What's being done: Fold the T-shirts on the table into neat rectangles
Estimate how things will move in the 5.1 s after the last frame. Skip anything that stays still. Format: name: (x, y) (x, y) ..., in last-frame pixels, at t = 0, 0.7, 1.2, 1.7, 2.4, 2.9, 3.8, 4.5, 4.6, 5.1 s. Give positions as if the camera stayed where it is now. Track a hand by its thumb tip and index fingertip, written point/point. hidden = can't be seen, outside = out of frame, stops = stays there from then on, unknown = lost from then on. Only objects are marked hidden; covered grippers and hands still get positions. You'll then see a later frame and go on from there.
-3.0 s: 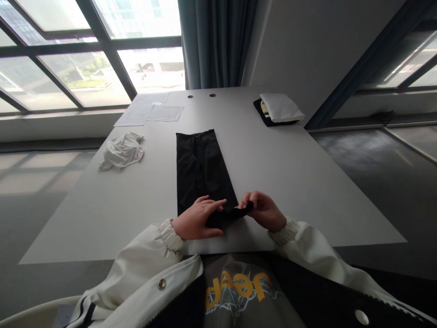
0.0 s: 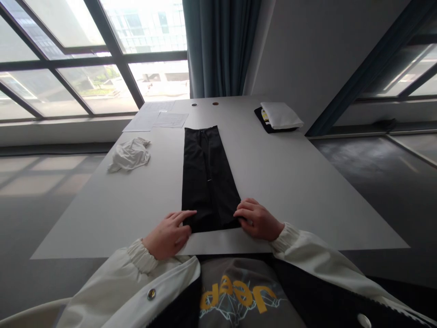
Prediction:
black T-shirt: (208, 179) (208, 179) (208, 179) (207, 175) (207, 167) (207, 164) (207, 162) (205, 163) (205, 164) (205, 167)
left hand: (184, 235)/(188, 236) (179, 226)/(192, 222) (181, 225)/(190, 221) (182, 208)/(189, 206) (186, 172)/(187, 171) (187, 167)/(189, 167) (192, 184)/(193, 174) (188, 184)/(188, 180) (187, 186)/(188, 181) (186, 193)/(188, 189)
right hand: (240, 217)/(234, 219) (238, 220)/(223, 217) (242, 214)/(228, 213) (238, 205)/(231, 205) (226, 165)/(224, 168) (224, 161)/(221, 161) (226, 162)/(222, 161) (217, 175)/(217, 165) (215, 181)/(214, 170) (218, 190)/(215, 178)

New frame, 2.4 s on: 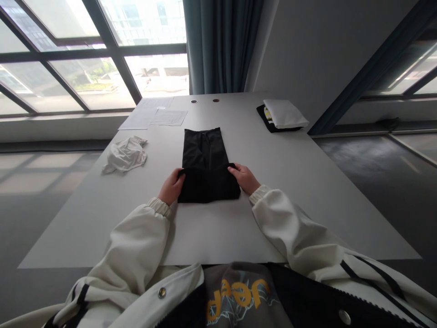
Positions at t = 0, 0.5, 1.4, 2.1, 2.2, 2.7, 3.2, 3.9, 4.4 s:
left hand: (185, 174)/(186, 173) (186, 169)/(188, 168) (191, 187)/(192, 176) (187, 186)/(187, 182) (186, 188)/(187, 182) (184, 196)/(187, 191) (186, 189)/(186, 183) (195, 173)/(194, 165) (194, 170)/(199, 166)
right hand: (227, 167)/(225, 171) (225, 162)/(222, 162) (227, 163)/(223, 162) (217, 177)/(217, 166) (215, 183)/(214, 171) (218, 193)/(215, 180) (228, 179)/(223, 173) (214, 170)/(212, 164) (214, 168)/(209, 168)

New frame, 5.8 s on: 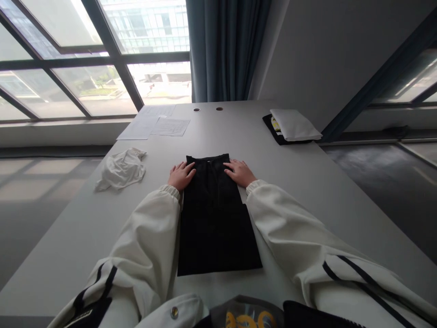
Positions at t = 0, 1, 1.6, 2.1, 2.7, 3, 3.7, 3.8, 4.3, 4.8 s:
black T-shirt: (214, 215) (217, 223) (216, 227) (216, 225) (213, 208) (214, 209) (215, 213) (215, 213) (216, 184) (220, 175)
left hand: (194, 169)/(194, 162) (185, 192)/(184, 176) (189, 213)/(191, 212) (209, 196)/(207, 182) (196, 178)/(192, 167) (181, 191)/(180, 189) (191, 229)/(191, 217) (191, 232)/(194, 215) (199, 195)/(201, 182) (191, 182)/(194, 180)
right hand: (226, 169)/(224, 163) (236, 190)/(234, 179) (247, 205)/(236, 209) (218, 198)/(217, 183) (222, 181)/(225, 169) (238, 192)/(240, 185) (242, 215)/(242, 213) (241, 218)/(240, 217) (238, 185)/(238, 186) (249, 179)/(251, 180)

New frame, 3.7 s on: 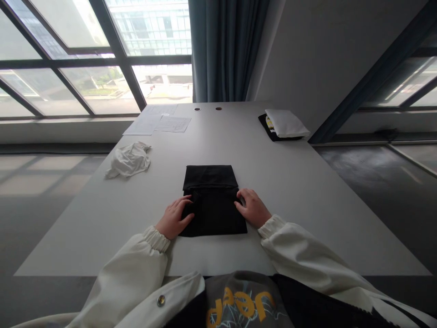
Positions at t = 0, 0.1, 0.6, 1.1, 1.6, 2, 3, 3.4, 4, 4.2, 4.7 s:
black T-shirt: (212, 200) (213, 201) (214, 177) (218, 167) (218, 184) (218, 189) (218, 182) (218, 180) (217, 175) stops
left hand: (191, 214)/(192, 204) (191, 217)/(194, 203) (199, 186)/(201, 175) (191, 173)/(194, 172) (197, 231)/(203, 203) (187, 227)/(196, 227) (199, 193)/(199, 192) (197, 186)/(198, 183) (199, 180)/(198, 175) (205, 178)/(203, 169) (214, 196)/(218, 184)
right hand: (237, 203)/(237, 201) (236, 205)/(235, 204) (234, 178)/(234, 179) (243, 170)/(245, 172) (245, 222)/(236, 207) (249, 232)/(234, 233) (239, 192)/(234, 190) (237, 185)/(237, 186) (236, 181)/(239, 179) (233, 179)/(235, 172) (220, 195)/(222, 180)

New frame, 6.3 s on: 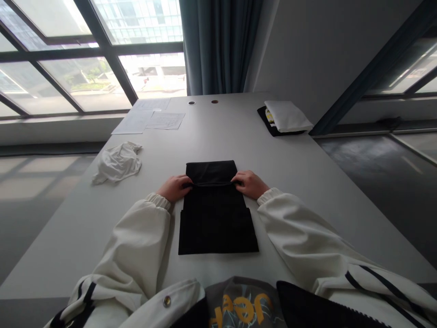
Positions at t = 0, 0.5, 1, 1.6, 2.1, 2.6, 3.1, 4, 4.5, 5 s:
black T-shirt: (215, 209) (217, 220) (216, 219) (216, 218) (217, 218) (216, 219) (216, 219) (219, 217) stops
left hand: (191, 188)/(193, 187) (200, 181)/(201, 169) (185, 178)/(185, 168) (191, 195)/(190, 195) (190, 192)/(188, 191) (184, 195)/(188, 192) (220, 195)/(222, 192) (217, 189)/(219, 190) (220, 198)/(229, 193) (232, 199)/(236, 184)
right hand: (237, 184)/(230, 183) (225, 183)/(219, 171) (231, 179)/(227, 169) (228, 194)/(228, 190) (237, 192)/(237, 190) (240, 192)/(239, 190) (236, 184)/(236, 183) (242, 190)/(239, 191) (237, 187)/(238, 191) (239, 175)/(235, 171)

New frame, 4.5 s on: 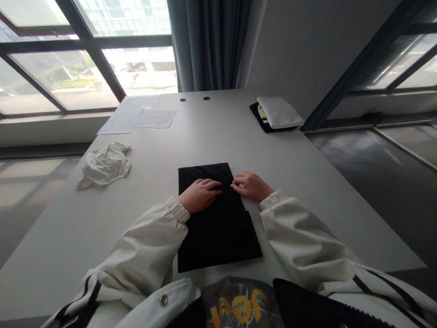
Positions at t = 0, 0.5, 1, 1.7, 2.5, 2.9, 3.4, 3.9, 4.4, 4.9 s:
black T-shirt: (214, 218) (216, 218) (217, 220) (217, 217) (216, 217) (215, 217) (216, 217) (215, 217) (212, 214) (210, 199)
left hand: (214, 197)/(223, 192) (226, 199)/(230, 183) (232, 202)/(237, 190) (201, 197)/(206, 186) (186, 192)/(187, 192) (184, 196)/(188, 197) (180, 201)/(187, 201) (197, 187)/(197, 174) (197, 186)/(191, 167) (190, 172)/(186, 156)
right hand: (231, 185)/(232, 189) (233, 173)/(229, 169) (229, 167)/(227, 166) (230, 163)/(226, 163) (201, 193)/(200, 193) (202, 190)/(201, 193) (204, 194)/(203, 196) (206, 189)/(201, 190) (215, 177)/(214, 164) (218, 162)/(217, 151)

